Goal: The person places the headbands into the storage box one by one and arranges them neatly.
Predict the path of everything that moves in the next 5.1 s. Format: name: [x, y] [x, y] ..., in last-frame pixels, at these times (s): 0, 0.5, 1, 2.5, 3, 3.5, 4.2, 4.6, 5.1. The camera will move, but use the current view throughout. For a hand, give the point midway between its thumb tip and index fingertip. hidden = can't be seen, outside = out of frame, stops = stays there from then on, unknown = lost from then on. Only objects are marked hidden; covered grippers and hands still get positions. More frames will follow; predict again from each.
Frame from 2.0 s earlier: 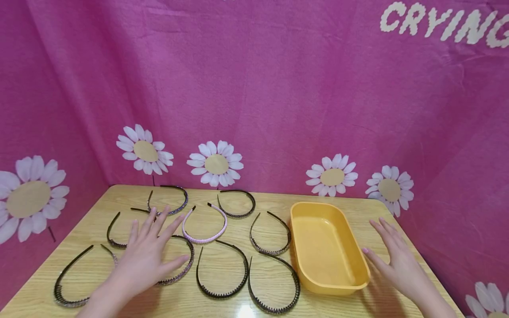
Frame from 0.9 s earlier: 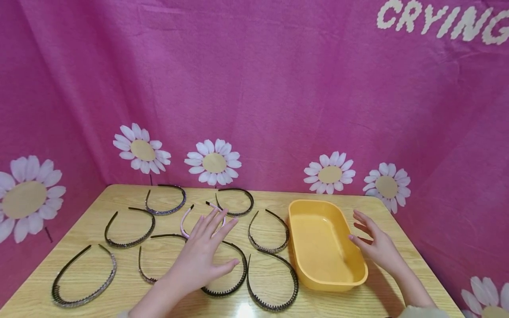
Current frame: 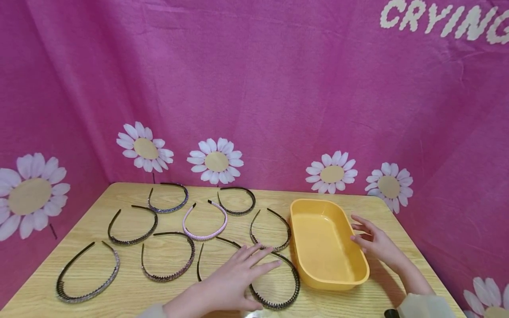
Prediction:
black toothed headband with dark beads: [275, 282] [275, 282] [275, 282] [277, 276] [279, 273] [288, 259] [315, 226] [322, 223] [326, 229]
left hand: [274, 279] [273, 289] [276, 296] [273, 284] [275, 273] [278, 256] [298, 234] [306, 231] [312, 237]

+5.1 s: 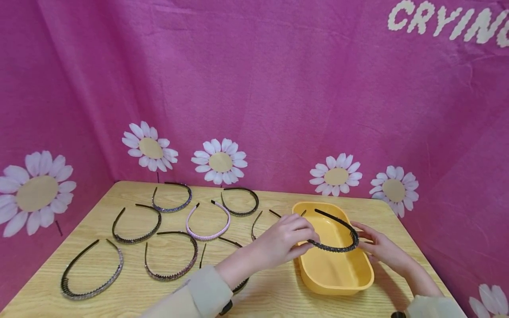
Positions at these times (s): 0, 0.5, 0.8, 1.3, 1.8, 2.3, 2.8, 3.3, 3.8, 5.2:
black toothed headband with dark beads: [330, 232] [332, 236] [332, 239] [330, 242] [327, 246] [327, 250] stops
left hand: [316, 240] [316, 240] [317, 242] [318, 245] [316, 248] [316, 255] [315, 255] [315, 247] [314, 240] [292, 227]

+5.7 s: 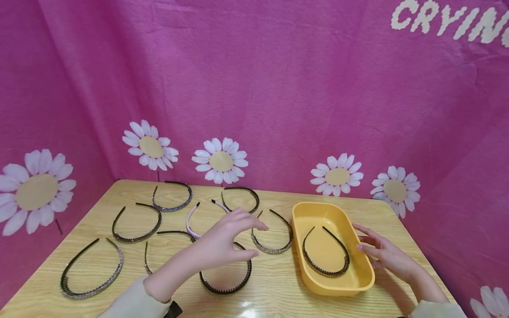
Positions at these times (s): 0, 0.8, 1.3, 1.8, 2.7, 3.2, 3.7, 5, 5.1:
black toothed headband: [225, 267] [225, 267] [225, 267] [225, 267] [227, 266] [229, 264] [230, 259] [244, 227] [245, 225]
left hand: [266, 238] [241, 262] [236, 280] [238, 287] [235, 284] [237, 279] [238, 267] [247, 238] [248, 236]

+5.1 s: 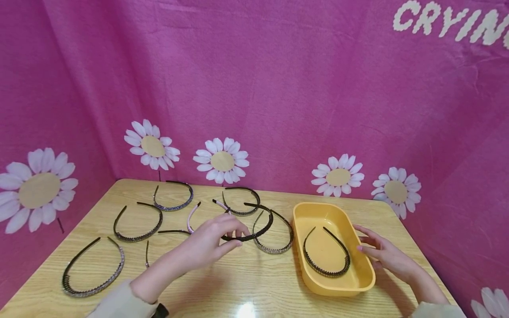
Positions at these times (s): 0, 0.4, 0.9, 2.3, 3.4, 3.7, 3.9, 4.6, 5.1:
black toothed headband: [247, 224] [255, 216] [268, 211] [314, 218] [325, 233] [326, 236] [327, 240] [327, 245] [328, 248]
left hand: [249, 236] [256, 230] [265, 227] [307, 236] [321, 244] [322, 247] [323, 250] [323, 254] [323, 260]

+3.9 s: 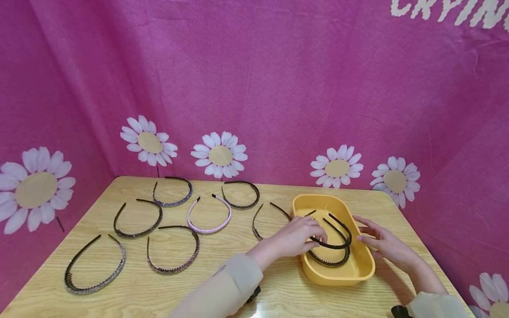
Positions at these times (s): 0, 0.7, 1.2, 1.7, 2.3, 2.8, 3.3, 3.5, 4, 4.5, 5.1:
black toothed headband: [326, 231] [327, 237] [328, 240] stops
left hand: [322, 241] [323, 246] [323, 251] [321, 252] [323, 246] [318, 235] [311, 225] [305, 221] [290, 219] [282, 222] [277, 229]

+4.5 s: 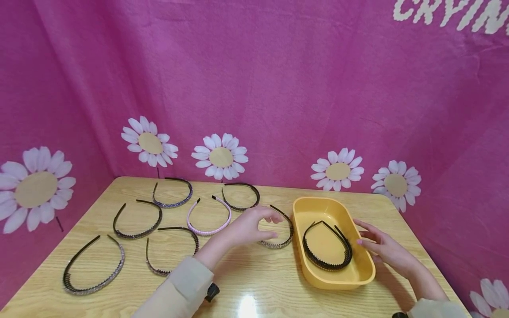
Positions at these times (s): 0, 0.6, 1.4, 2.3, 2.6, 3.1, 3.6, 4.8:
black headband with silvery rhinestones: [274, 228] [274, 228] [274, 228] [272, 228] [272, 230] [273, 229] [273, 227] [267, 214]
left hand: [282, 225] [277, 231] [274, 240] [272, 244] [270, 245] [273, 241] [272, 239] [265, 222]

